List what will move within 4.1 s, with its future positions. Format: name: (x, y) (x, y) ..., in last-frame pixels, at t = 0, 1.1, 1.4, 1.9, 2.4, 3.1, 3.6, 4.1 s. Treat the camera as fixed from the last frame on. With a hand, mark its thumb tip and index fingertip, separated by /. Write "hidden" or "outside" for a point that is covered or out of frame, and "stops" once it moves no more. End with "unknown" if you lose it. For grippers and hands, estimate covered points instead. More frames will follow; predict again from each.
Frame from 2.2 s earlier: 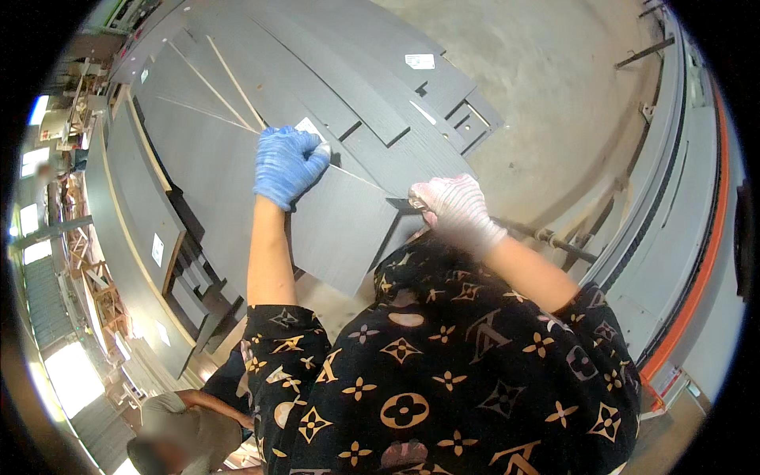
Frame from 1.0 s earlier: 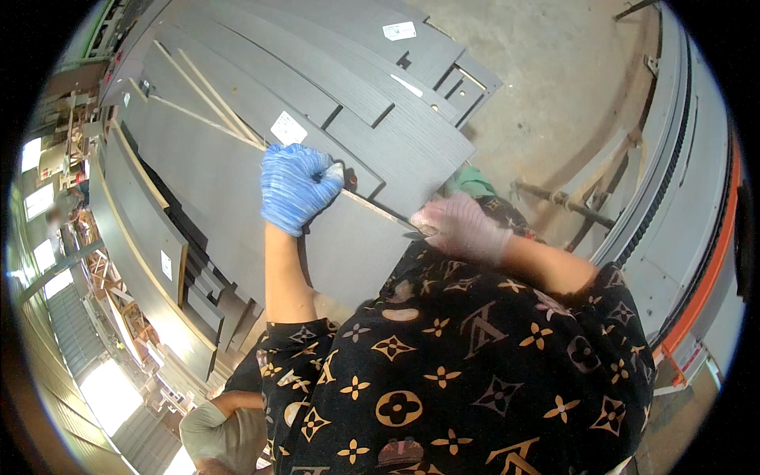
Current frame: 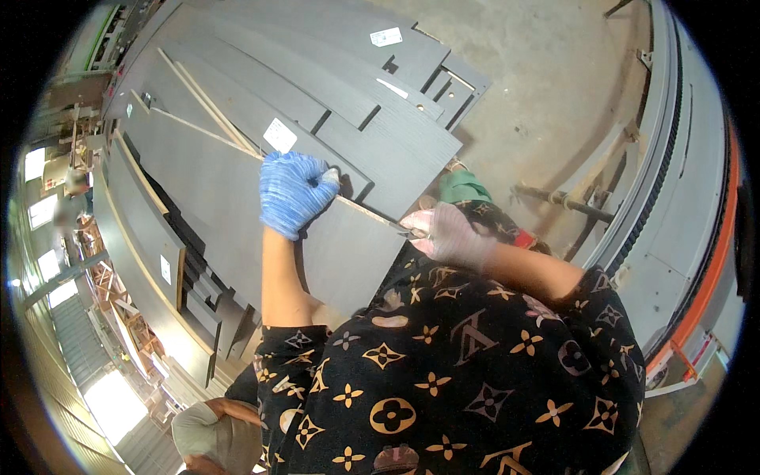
narrow gray panel: (243, 202) (235, 206) (235, 216) (245, 202) (230, 224) (214, 227) (254, 220) (233, 218)
small metal scraper blade: (410, 233) (405, 217) (397, 214) (425, 190) (405, 223) (373, 234) (403, 236) (398, 220)
left hand: (335, 172)/(320, 183) (332, 171)/(319, 177) (329, 173)/(318, 176) (425, 242)/(392, 222) (375, 241)/(340, 235) (368, 254)/(344, 246) (368, 255)/(347, 246) (351, 268)/(323, 250)
right hand: (414, 243)/(404, 226) (412, 217)/(412, 207) (417, 206)/(413, 200) (429, 214)/(426, 188) (384, 230)/(387, 215) (387, 238)/(382, 228) (396, 234)/(397, 233) (402, 239)/(407, 240)

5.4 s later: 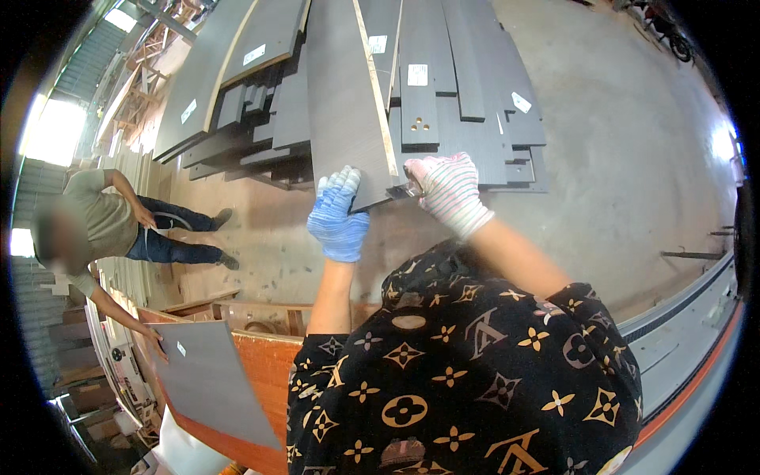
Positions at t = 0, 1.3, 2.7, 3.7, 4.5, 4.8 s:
narrow gray panel: (342, 77) (342, 73) (361, 82) (337, 106) (359, 65) (363, 57)
small metal scraper blade: (404, 190) (418, 163) (392, 17) (389, 248) hidden hidden
left hand: (352, 201)/(357, 173) (369, 183)/(373, 165) (377, 196)/(386, 181) (395, 261)/(375, 249) outside outside
right hand: (423, 188)/(414, 170) (433, 141)/(418, 130) (426, 20)/(424, 18) (391, 189)/(366, 160) (413, 74)/(413, 71) (403, 61)/(398, 72)

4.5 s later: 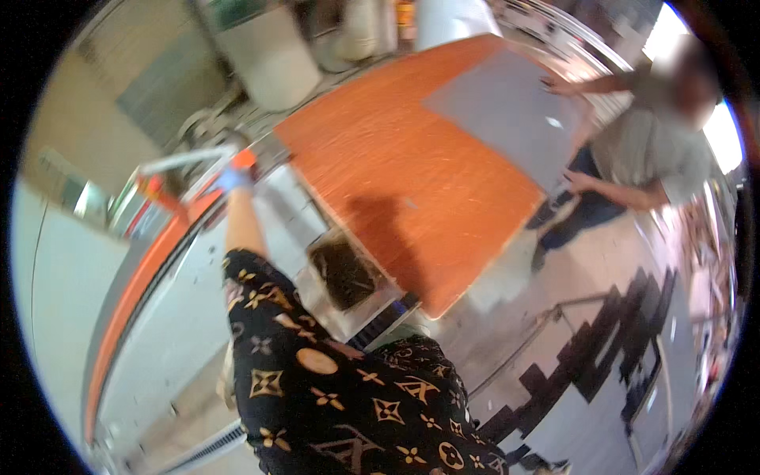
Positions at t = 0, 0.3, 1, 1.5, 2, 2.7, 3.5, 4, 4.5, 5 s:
narrow gray panel: (587, 454) (584, 456) outside (624, 407) (517, 206) (563, 231) (551, 217) (544, 216) (553, 161) (516, 170)
wide gray panel: (513, 113) (513, 113) (513, 113) (483, 140) (480, 145) (498, 178) (456, 188) (458, 188) (440, 155) (306, 141)
left hand: (234, 157)/(234, 156) (223, 156)/(222, 158) (512, 347)/(522, 330) (430, 165)/(423, 140) (383, 139)/(371, 123) (400, 209)/(399, 215) (404, 280)/(399, 277) (395, 283)/(387, 281) (401, 309)/(387, 313) (348, 411)/(342, 400)
right hand: (544, 471)/(544, 471) (557, 473)/(555, 464) outside (575, 447)/(582, 439) (539, 223)/(547, 231) (576, 268)/(562, 271) (576, 238)/(554, 241) (545, 197)/(544, 203) (562, 168)/(558, 158) (533, 132)/(517, 97)

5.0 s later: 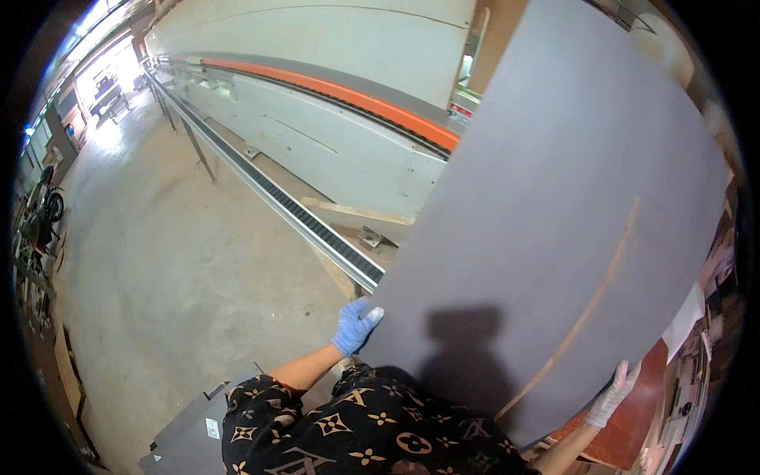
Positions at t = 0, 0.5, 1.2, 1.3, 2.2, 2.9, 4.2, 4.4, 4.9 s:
narrow gray panel: (617, 332) (478, 208) (302, 111) (284, 109) (182, 92) (171, 74) (154, 63) stops
wide gray panel: (558, 237) (351, 166) (229, 119) (216, 120) (147, 89) (146, 82) (142, 69) stops
left hand: (382, 310)/(383, 305) (273, 289)/(279, 284) (213, 235)/(218, 242) (206, 235)/(210, 244) (133, 166)/(136, 174) (131, 127)/(133, 133) (131, 92)/(131, 96) stops
right hand: (626, 362)/(638, 349) (533, 243)/(554, 234) (343, 107)/(363, 98) (322, 106)/(340, 96) (190, 80)/(204, 73) (183, 72)/(194, 68) (164, 63)/(171, 61) (163, 60)/(169, 57) (158, 61)/(164, 60)

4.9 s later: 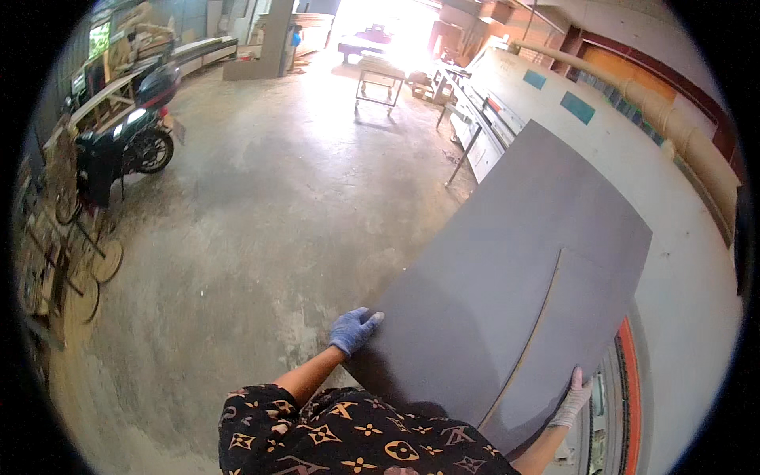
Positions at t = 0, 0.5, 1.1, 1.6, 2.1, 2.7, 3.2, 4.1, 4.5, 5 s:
narrow gray panel: (568, 338) (533, 195) (492, 134) (479, 108) (468, 96) (463, 83) (458, 81) (452, 76) stops
wide gray panel: (514, 283) (497, 187) (474, 140) (462, 114) (456, 102) (453, 88) (450, 85) (444, 80) stops
left hand: (383, 315)/(372, 317) (410, 193)/(402, 201) (411, 132)/(406, 140) (416, 116)/(413, 121) (418, 98)/(414, 102) (424, 87)/(421, 91) (423, 82)/(421, 85) (423, 75)/(421, 77) stops
right hand: (577, 369)/(586, 370) (549, 217)/(558, 224) (505, 150)/(513, 157) (490, 114)/(497, 115) (478, 103)/(484, 105) (470, 85)/(474, 86) (464, 83)/(468, 84) (456, 75)/(462, 78) stops

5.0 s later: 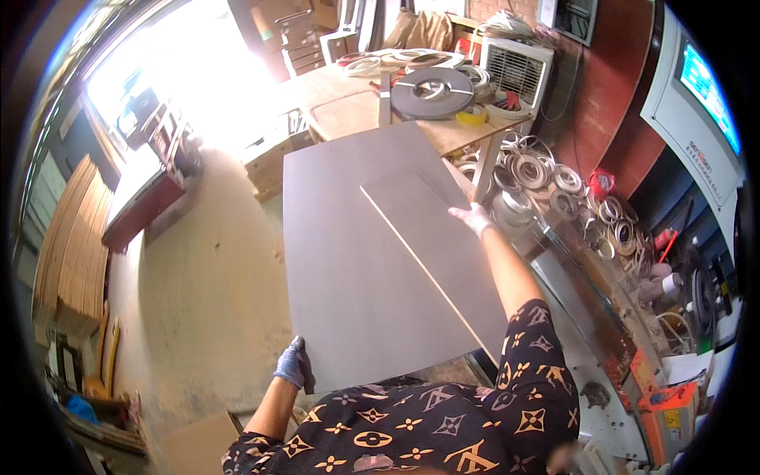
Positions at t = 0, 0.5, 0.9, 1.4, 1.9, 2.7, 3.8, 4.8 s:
narrow gray panel: (457, 249) (425, 182) (439, 179) (441, 236) (547, 291) (566, 285) (572, 294) (542, 307)
wide gray panel: (380, 249) (369, 200) (372, 189) (364, 177) stops
left hand: (297, 339)/(305, 347) (308, 268)/(323, 270) (332, 251)/(346, 253) (392, 234)/(390, 229) (520, 271)/(524, 279) (483, 252)/(505, 238) (545, 222)/(555, 209) (599, 265)/(588, 271)
right hand: (450, 209)/(471, 199) (437, 205)/(454, 176) (489, 196)/(511, 191) (486, 276)/(489, 277) (619, 336)/(629, 332) (581, 314)/(595, 338) unknown

